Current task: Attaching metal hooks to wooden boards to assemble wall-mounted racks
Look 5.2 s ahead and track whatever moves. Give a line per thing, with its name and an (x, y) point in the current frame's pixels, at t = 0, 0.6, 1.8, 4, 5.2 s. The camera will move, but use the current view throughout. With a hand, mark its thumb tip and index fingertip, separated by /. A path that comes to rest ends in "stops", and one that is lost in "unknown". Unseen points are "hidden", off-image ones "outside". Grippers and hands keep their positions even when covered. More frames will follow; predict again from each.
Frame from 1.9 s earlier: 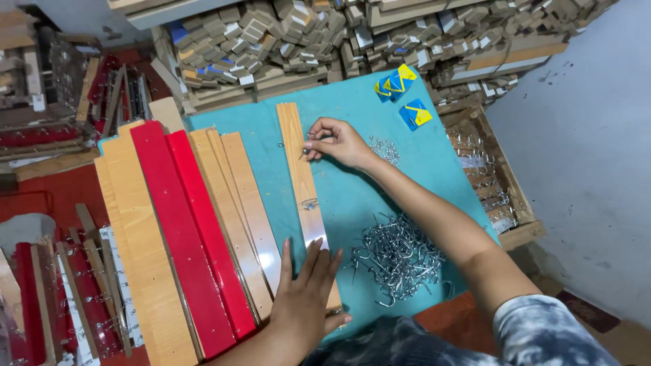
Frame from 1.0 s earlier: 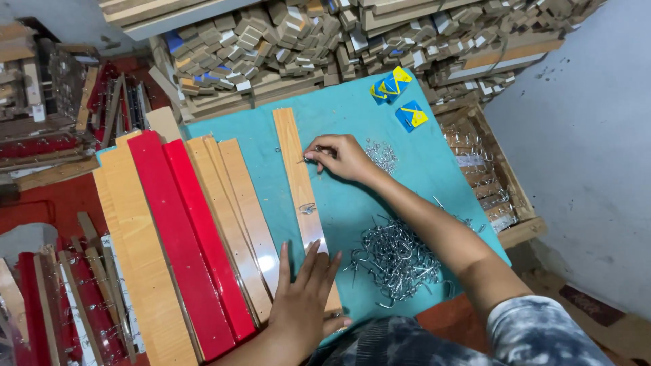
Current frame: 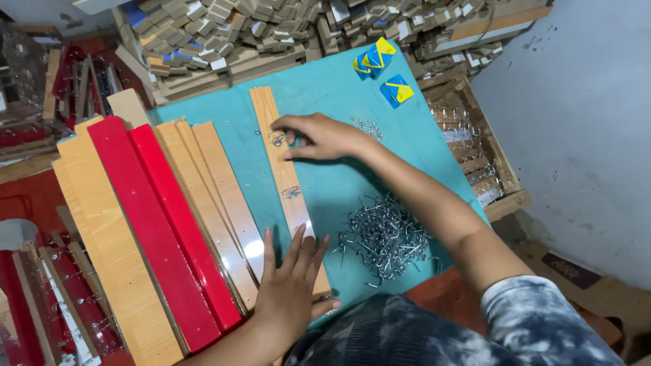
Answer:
light wooden board: (291, 193) (288, 192) (290, 199) (520, 140) (440, 102)
metal screw hook: (278, 138) (274, 141) (274, 141) (603, 112) hidden
metal screw hook: hidden (367, 170) (269, 102) (628, 83) hidden
left hand: (343, 305)/(328, 239) (343, 307)/(327, 239) (343, 312)/(328, 244) (469, 198)/(449, 174) (435, 100)/(417, 99)
right hand: (285, 158)/(273, 132) (370, 171)/(373, 170) (266, 94)/(275, 98) outside (450, 122)/(449, 117)

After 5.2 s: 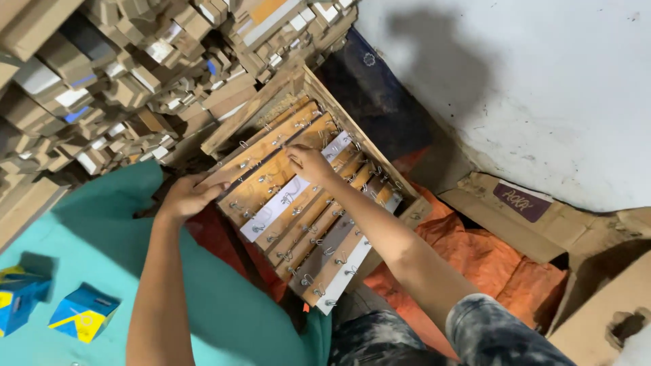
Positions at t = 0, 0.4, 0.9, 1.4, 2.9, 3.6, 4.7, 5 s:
red board: outside outside outside outside outside outside (127, 283) (176, 283)
left hand: (224, 187)/(213, 178) (227, 199)/(214, 187) (231, 187)/(223, 177) (227, 183)/(214, 178) outside outside outside outside
right hand: (290, 161)/(286, 156) (288, 169)/(282, 162) (284, 170)/(271, 162) (286, 175)/(282, 155) outside outside outside (119, 355)/(107, 354)

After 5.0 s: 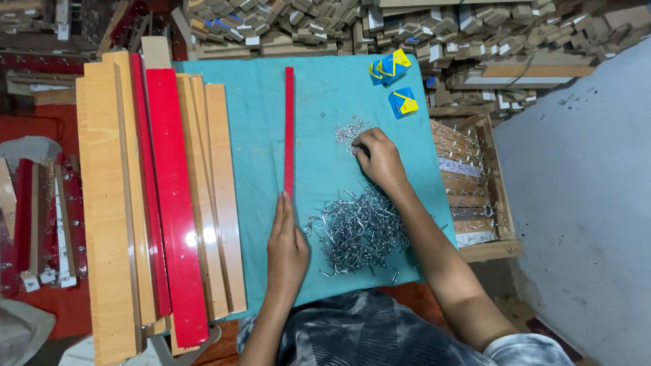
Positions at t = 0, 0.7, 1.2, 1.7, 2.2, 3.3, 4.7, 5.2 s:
small screw eye: (354, 146) (334, 118) (290, 98) (290, 100) (291, 99) (287, 103) (286, 97) (289, 97)
left hand: (293, 227)/(289, 193) (297, 215)/(285, 178) (298, 201)/(285, 162) (292, 205)/(287, 164) stops
right hand: (355, 152)/(354, 145) (335, 121)/(334, 115) (290, 100)/(289, 92) (291, 100)/(293, 98) (290, 110)/(291, 85) (285, 105)/(287, 100) (286, 103)/(285, 99) (291, 101)/(292, 92)

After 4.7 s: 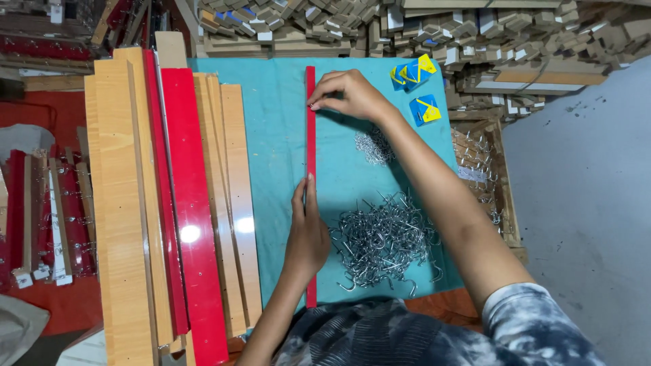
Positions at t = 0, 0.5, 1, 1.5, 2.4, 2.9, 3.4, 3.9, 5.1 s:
right hand: (310, 110)/(309, 106) (313, 107)/(314, 98) (309, 111)/(319, 112) (310, 110)/(307, 107) (308, 110)/(314, 107) (312, 110)/(308, 104) (311, 107)/(320, 112) (319, 107)/(320, 108) (308, 109)/(321, 116)

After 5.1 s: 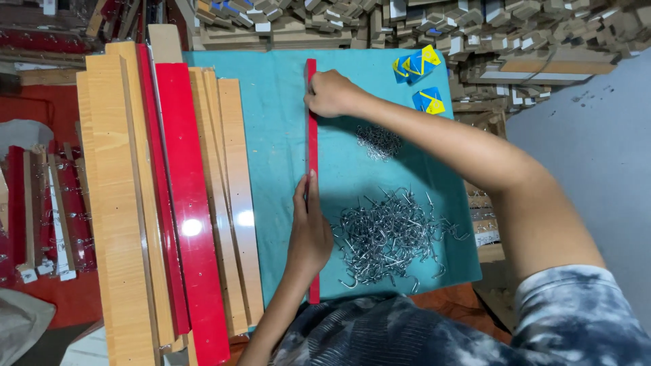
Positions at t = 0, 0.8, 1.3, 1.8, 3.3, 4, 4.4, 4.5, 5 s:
red board: (313, 180) (315, 139) (313, 132) (316, 144) stops
small screw eye: (310, 97) (317, 62) stops
small screw eye: hidden (355, 126) (341, 164) (319, 208) stops
left hand: (317, 213)/(315, 172) (321, 172)/(315, 134) (330, 227)/(300, 183) (327, 244)/(308, 200) (325, 244)/(312, 203) (322, 246)/(308, 203) stops
right hand: (305, 100)/(319, 108) (357, 130)/(356, 124) (342, 163)/(340, 157) (320, 208)/(319, 204) (319, 215)/(327, 218) (321, 213)/(326, 216) (319, 216)/(327, 219) (320, 218)/(316, 209) (319, 212)/(332, 221)

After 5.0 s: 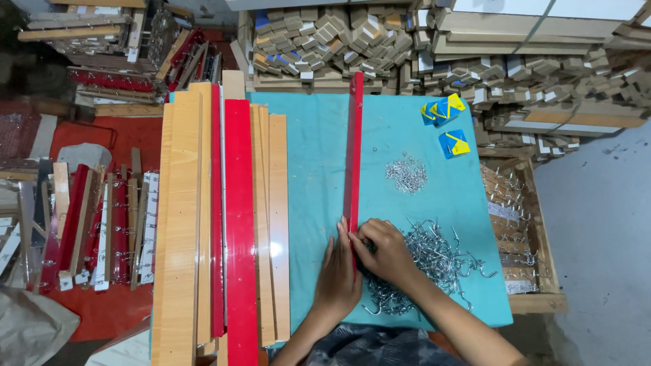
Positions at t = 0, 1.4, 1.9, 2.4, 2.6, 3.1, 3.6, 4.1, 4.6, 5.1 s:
right hand: (353, 235)/(365, 244) (353, 240)/(359, 239) (360, 241)/(353, 237) (350, 235)/(362, 241) (355, 244)/(359, 239) (347, 234)/(357, 235) (356, 240)/(350, 235) (349, 239)/(356, 238) stops

